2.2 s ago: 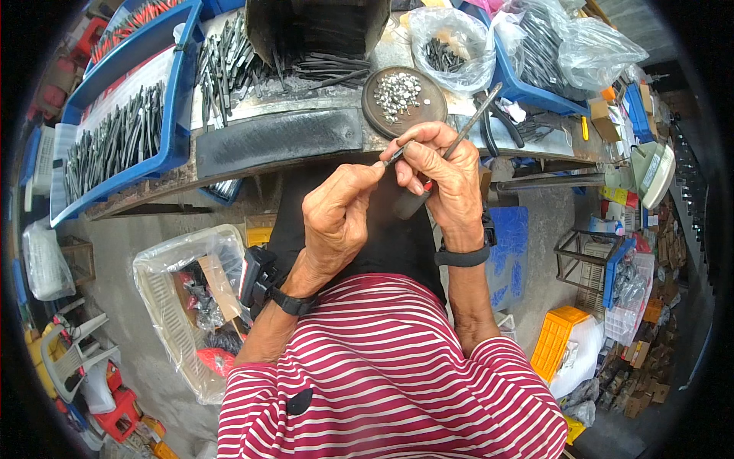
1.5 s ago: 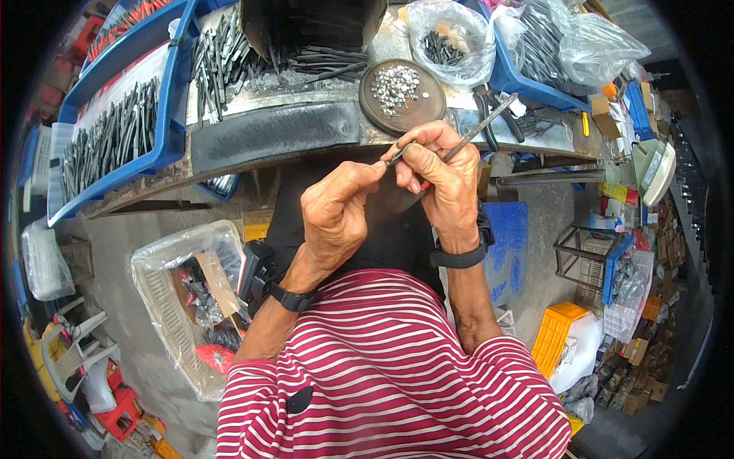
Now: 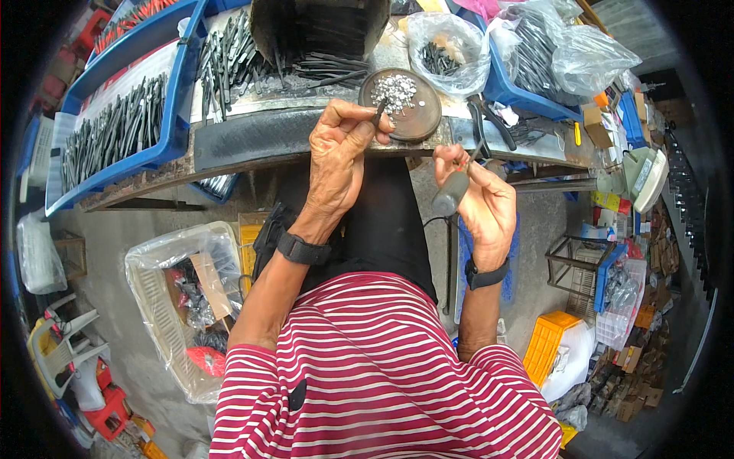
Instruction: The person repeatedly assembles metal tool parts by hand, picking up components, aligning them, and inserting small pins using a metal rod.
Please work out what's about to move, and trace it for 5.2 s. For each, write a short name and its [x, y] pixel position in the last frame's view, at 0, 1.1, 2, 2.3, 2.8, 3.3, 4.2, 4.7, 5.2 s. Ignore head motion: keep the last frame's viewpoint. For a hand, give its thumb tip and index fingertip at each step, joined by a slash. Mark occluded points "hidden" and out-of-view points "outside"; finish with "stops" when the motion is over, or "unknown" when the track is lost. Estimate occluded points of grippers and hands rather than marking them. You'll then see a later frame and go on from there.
metal file with dark handle: [463, 174] [512, 111] [460, 149] [427, 138] [391, 131] [401, 136] [450, 147] [446, 157] [459, 145]
slim dark metal tool part: [380, 112] [396, 128] [388, 130] [376, 137] [363, 143] [368, 145] [385, 145] [387, 149] [392, 150]
left hand: [371, 122]/[370, 114] [385, 131]/[388, 129] [378, 145]/[380, 135] [368, 151]/[371, 140] [356, 156]/[358, 146] [360, 158]/[363, 147] [375, 159]/[378, 147] [379, 163]/[383, 151] [375, 163]/[382, 152]
right hand: [478, 163]/[463, 147] [495, 106]/[496, 86] [427, 147]/[427, 135] [417, 141]/[418, 128] [396, 142]/[401, 117] [408, 145]/[412, 123] [395, 156]/[397, 149] [390, 158]/[398, 147] [394, 156]/[411, 139]

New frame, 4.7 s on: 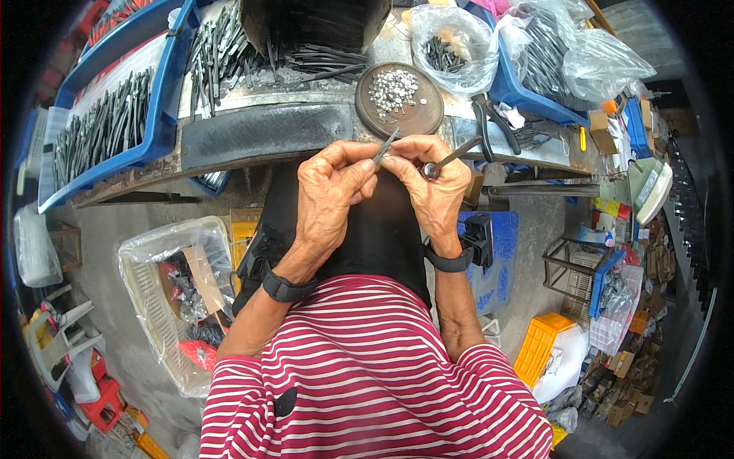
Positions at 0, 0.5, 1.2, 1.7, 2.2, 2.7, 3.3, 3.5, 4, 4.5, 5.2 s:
metal file with dark handle: [447, 160] [462, 148] [457, 131] [458, 121] [462, 123] [450, 127] [444, 124] [442, 125] [443, 130] [443, 123] [441, 121]
slim dark metal tool part: [384, 148] [389, 150] [401, 112] [403, 105] [397, 108] [393, 125] [380, 111] [367, 107] [305, 109] hidden hidden
left hand: [375, 163]/[380, 151] [371, 163]/[378, 152] [389, 125]/[399, 116] [388, 125]/[396, 112] [386, 119]/[390, 109] [387, 127]/[394, 120] [362, 128]/[368, 117] [349, 130]/[351, 117] [299, 116]/[299, 102] [210, 89]/[208, 58] [304, 81]/[315, 63]
right hand: [387, 158]/[396, 147] [391, 157]/[410, 139] [409, 115]/[419, 101] [413, 109]/[413, 100] [408, 114]/[412, 102] [400, 119]/[397, 125] [408, 117]/[390, 121] [400, 123]/[393, 115] [403, 129]/[397, 122] [405, 133]/[401, 125] [414, 135]/[415, 124]

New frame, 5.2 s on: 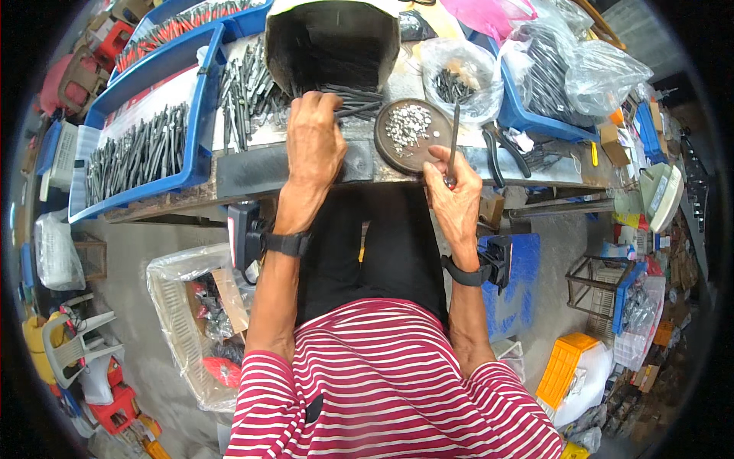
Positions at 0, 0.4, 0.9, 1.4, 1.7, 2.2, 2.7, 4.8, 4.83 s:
metal file with dark handle: [453, 151] [414, 172] [410, 182] [423, 169] [468, 156] [469, 163] [464, 165] stops
slim dark metal tool part: hidden hidden hidden [376, 143] [398, 160] [404, 165] [402, 169] [407, 175] [407, 175]
left hand: [327, 119]/[336, 102] [349, 116]/[352, 108] [350, 119]/[353, 113] [374, 155]/[377, 138] [391, 177]/[397, 158] [394, 175]/[397, 164] [397, 179]/[398, 168] [403, 188]/[405, 181] [403, 187]/[405, 180]
right hand: [429, 167]/[430, 155] [421, 167]/[423, 152] [416, 176]/[416, 165] [423, 170]/[425, 164] [428, 157]/[426, 151] [423, 163]/[416, 150] [416, 169]/[414, 146] [416, 172]/[421, 150] [417, 172]/[422, 150]

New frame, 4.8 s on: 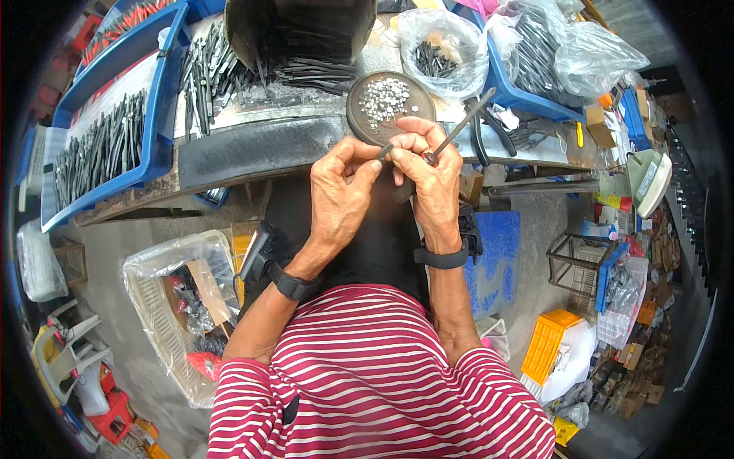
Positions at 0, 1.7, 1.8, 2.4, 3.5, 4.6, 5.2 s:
metal file with dark handle: [445, 143] [458, 150] [457, 150] [473, 118] [433, 50] [452, 138] [457, 146]
slim dark metal tool part: [383, 153] [380, 149] [381, 149] [373, 147] [366, 158] [391, 148] [397, 148]
left hand: [380, 166]/[382, 158] [370, 156]/[377, 150] [369, 156]/[376, 150] [369, 154]/[373, 143] [370, 161]/[379, 151] [379, 161]/[385, 150] [376, 165]/[385, 155]
right hand: [395, 150]/[400, 125] [410, 154]/[412, 124] [409, 154]/[411, 124] [438, 115]/[439, 103] [435, 63]/[440, 60] [415, 127]/[406, 129] [418, 134]/[410, 134]

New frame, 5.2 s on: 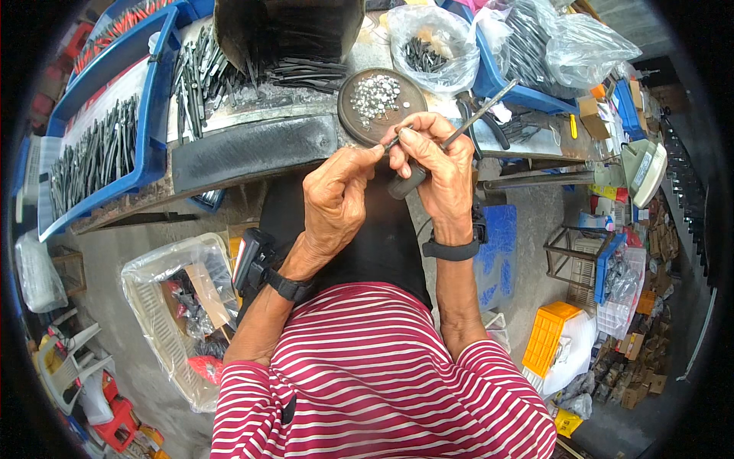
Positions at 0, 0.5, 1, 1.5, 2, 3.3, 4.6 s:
metal file with dark handle: [450, 140] [452, 149] [456, 143] [483, 129] [504, 97] [525, 121] [408, 139]
slim dark metal tool part: [389, 145] [388, 152] [389, 143] [363, 112] [376, 131] [379, 128] [365, 137]
left hand: [369, 162]/[378, 151] [370, 162]/[378, 158] [377, 149]/[383, 146] [357, 131]/[354, 122] [366, 139]/[364, 135] [369, 136]/[372, 128] [358, 151]/[360, 139]
right hand: [410, 129]/[402, 130] [407, 138]/[400, 140] [406, 131]/[405, 129] [459, 110]/[455, 100] [475, 91]/[474, 68] [519, 113]/[516, 94] [423, 146]/[411, 114]

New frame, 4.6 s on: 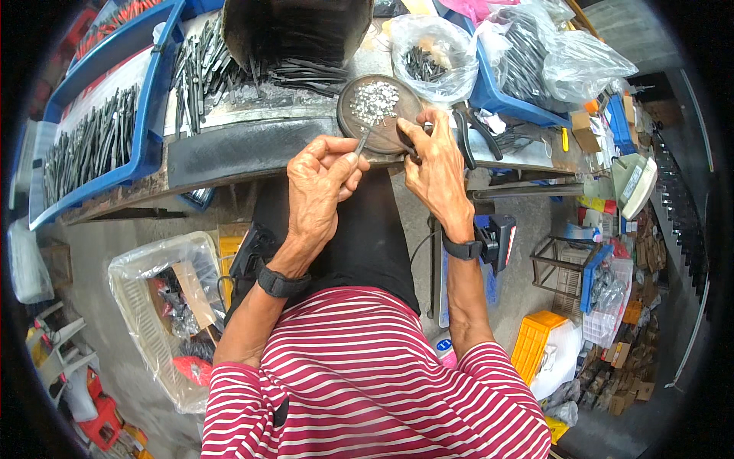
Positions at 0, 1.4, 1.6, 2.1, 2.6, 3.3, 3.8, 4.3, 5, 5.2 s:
metal file with dark handle: [403, 146] [434, 150] [441, 155] [449, 159] [441, 141] [433, 132] [430, 131] [432, 126] [432, 134] [425, 132]
slim dark metal tool part: [361, 142] [378, 145] [381, 148] [385, 152] [384, 139] [377, 126] [375, 123] [377, 123] [380, 121] [378, 128]
left hand: [354, 156]/[357, 144] [367, 159]/[370, 150] [369, 162]/[373, 151] [370, 163]/[374, 152] [375, 154]/[380, 145] [365, 144]/[371, 132] [364, 136]/[368, 125] [372, 130]/[375, 120] [369, 139]/[370, 128] [368, 142]/[370, 131]
right hand: [417, 154]/[407, 122] [382, 158]/[392, 143] [383, 159]/[395, 144] [389, 158]/[405, 143] [390, 144]/[402, 119] [385, 132]/[394, 112] [387, 122]/[387, 112] [395, 116]/[388, 113] [393, 128]/[393, 119] [389, 128]/[386, 129]

